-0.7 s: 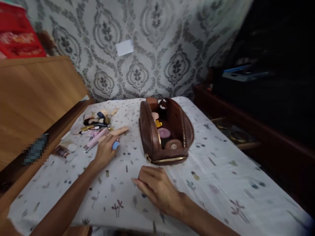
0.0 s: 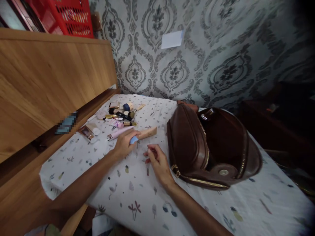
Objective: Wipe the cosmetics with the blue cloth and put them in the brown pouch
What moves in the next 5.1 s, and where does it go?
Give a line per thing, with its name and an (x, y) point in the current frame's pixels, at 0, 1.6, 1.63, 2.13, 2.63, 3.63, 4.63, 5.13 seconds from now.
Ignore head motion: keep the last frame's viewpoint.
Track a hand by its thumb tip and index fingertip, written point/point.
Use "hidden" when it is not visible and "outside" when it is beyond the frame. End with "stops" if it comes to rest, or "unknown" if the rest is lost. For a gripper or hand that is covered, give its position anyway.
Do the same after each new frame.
blue cloth: (133, 140) (125, 127) (125, 127) (118, 122) (122, 114) (125, 126) (127, 124) (130, 131)
foundation bottle with black cap: (115, 111) (115, 111) (115, 111) (114, 109) (117, 113) (124, 121) (127, 130) (133, 129)
left hand: (135, 138)/(140, 136) (124, 122)/(129, 117) (124, 121)/(129, 117) (118, 116)/(121, 113) (121, 115)/(122, 113) (130, 126)/(133, 119) (138, 129)/(130, 124) (138, 135)/(134, 128)
right hand: (147, 148)/(147, 148) (146, 150)/(144, 150) (146, 150)/(144, 150) (145, 150)/(144, 151) (148, 152)/(145, 151) (147, 154)/(145, 155) (147, 154)/(144, 156) (136, 163)/(128, 160)

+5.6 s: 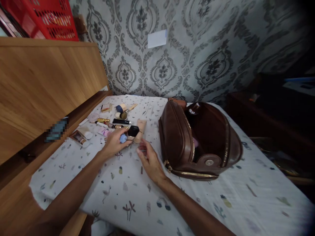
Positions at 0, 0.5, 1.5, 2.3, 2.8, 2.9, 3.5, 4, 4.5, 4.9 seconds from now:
blue cloth: (123, 138) (127, 141) (136, 148) (134, 149) (135, 150) (135, 149) (140, 156) (135, 152) (131, 151) (128, 148)
foundation bottle with black cap: (131, 133) (138, 144) (140, 145) (139, 147) (138, 150) (138, 150) (140, 150) (139, 148) stops
left hand: (132, 140)/(130, 132) (134, 144)/(136, 134) (137, 149)/(138, 139) (139, 154)/(134, 146) (138, 155)/(136, 147) (138, 154)/(136, 147) (143, 158)/(143, 143) (140, 155)/(138, 147) (136, 152)/(136, 146) (135, 151)/(135, 146)
right hand: (138, 150)/(139, 140) (139, 145)/(140, 145) (141, 144)/(143, 143) (141, 144)/(147, 144) (140, 147)/(145, 146) (140, 147)/(144, 147) (136, 148)/(139, 150) (138, 146)/(140, 150) (144, 142)/(146, 143) (146, 140)/(147, 146)

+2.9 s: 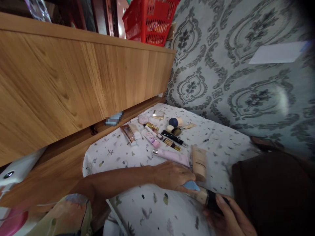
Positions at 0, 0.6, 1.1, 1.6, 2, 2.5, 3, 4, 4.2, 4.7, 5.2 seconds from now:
blue cloth: (191, 186) (203, 204) (197, 194) (190, 187) (189, 183) (188, 174) (193, 184) (202, 190) (199, 193) (185, 168) (182, 164)
foundation bottle with black cap: (208, 198) (216, 202) (211, 197) (212, 194) (211, 194) (198, 184) (206, 194) (211, 194) (212, 195) (198, 172) (195, 172)
left hand: (198, 198)/(192, 182) (210, 213)/(211, 189) (208, 206)/(201, 188) (198, 194)/(197, 184) (200, 194)/(200, 186) (203, 184)/(197, 178) (209, 193)/(202, 188) (215, 206)/(212, 184) (213, 220)/(212, 182) (199, 184)/(195, 169) (197, 179)/(195, 168)
right hand: (211, 194)/(211, 194) (207, 194)/(203, 195) (217, 196)/(207, 196) (228, 197)/(220, 193) (236, 197)/(221, 198) (218, 197)/(208, 193) (204, 198)/(199, 190) (209, 200)/(205, 193) (211, 198)/(208, 192) (208, 200)/(206, 183) (205, 199)/(214, 196)

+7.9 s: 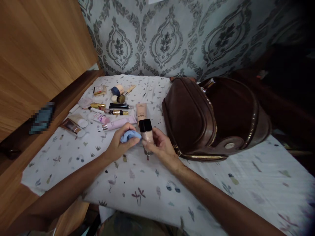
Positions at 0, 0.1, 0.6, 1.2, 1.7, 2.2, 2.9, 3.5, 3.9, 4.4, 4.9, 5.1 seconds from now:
blue cloth: (130, 136) (130, 135) (129, 138) (128, 136) (137, 129) (145, 148) (139, 136) (134, 135) (142, 141) (132, 132) (142, 147) (132, 130)
foundation bottle with black cap: (147, 134) (145, 134) (143, 136) (144, 138) (147, 135) (149, 127) (149, 142) (154, 133) (153, 135) (154, 135) (158, 131) (148, 134)
left hand: (141, 137)/(135, 135) (139, 131)/(134, 130) (139, 131)/(135, 133) (136, 127)/(133, 128) (136, 134)/(142, 120) (146, 161)/(156, 149) (139, 144)/(147, 132) (130, 135)/(135, 127) (142, 147)/(151, 136) (133, 136)/(138, 126) (143, 150)/(150, 139) (134, 135)/(137, 123)
right hand: (140, 141)/(143, 133) (139, 143)/(142, 131) (139, 146)/(136, 132) (146, 136)/(140, 140) (150, 134)/(145, 130) (153, 131)/(150, 127) (156, 129)/(148, 130) (153, 132)/(151, 132) (155, 130)/(149, 133) (155, 128)/(150, 131) (157, 128)/(148, 129) (146, 138)/(142, 134)

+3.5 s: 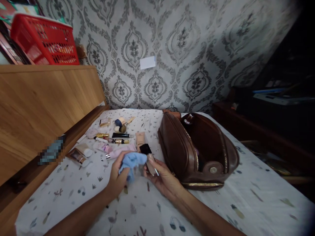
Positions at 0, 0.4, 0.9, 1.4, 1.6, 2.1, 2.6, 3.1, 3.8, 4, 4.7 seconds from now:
blue cloth: (133, 163) (140, 168) (131, 159) (140, 174) (131, 158) (130, 170) (137, 190) (172, 156) (193, 157) (190, 162) (190, 163)
foundation bottle with black cap: (150, 160) (149, 162) (150, 163) (153, 159) (145, 162) (146, 163) (143, 167) (209, 147) (214, 128) (199, 129) hidden
left hand: (130, 163)/(134, 155) (140, 174)/(147, 163) (132, 163)/(136, 154) (141, 177)/(146, 166) (133, 162)/(135, 151) (138, 159)/(134, 159) (148, 174)/(144, 170) (187, 150)/(171, 139) (186, 162)/(204, 152) (181, 166)/(201, 159) (181, 166)/(200, 160)
right hand: (149, 159)/(148, 159) (150, 157)/(146, 161) (150, 156)/(147, 158) (152, 155)/(145, 156) (143, 165)/(140, 162) (141, 176)/(140, 158) (143, 184)/(145, 159) (201, 151)/(204, 121) (211, 129)/(210, 115) (200, 130)/(192, 121) (189, 128)/(182, 126)

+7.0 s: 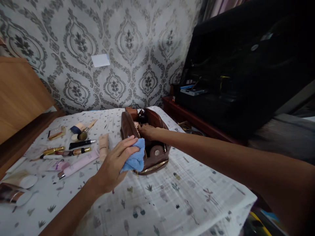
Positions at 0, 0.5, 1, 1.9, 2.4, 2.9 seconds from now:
right hand: (143, 137)/(138, 129) (142, 137)/(138, 128) (144, 137)/(137, 128) (145, 136)/(140, 131) (144, 137)/(139, 132) (143, 129)/(136, 128)

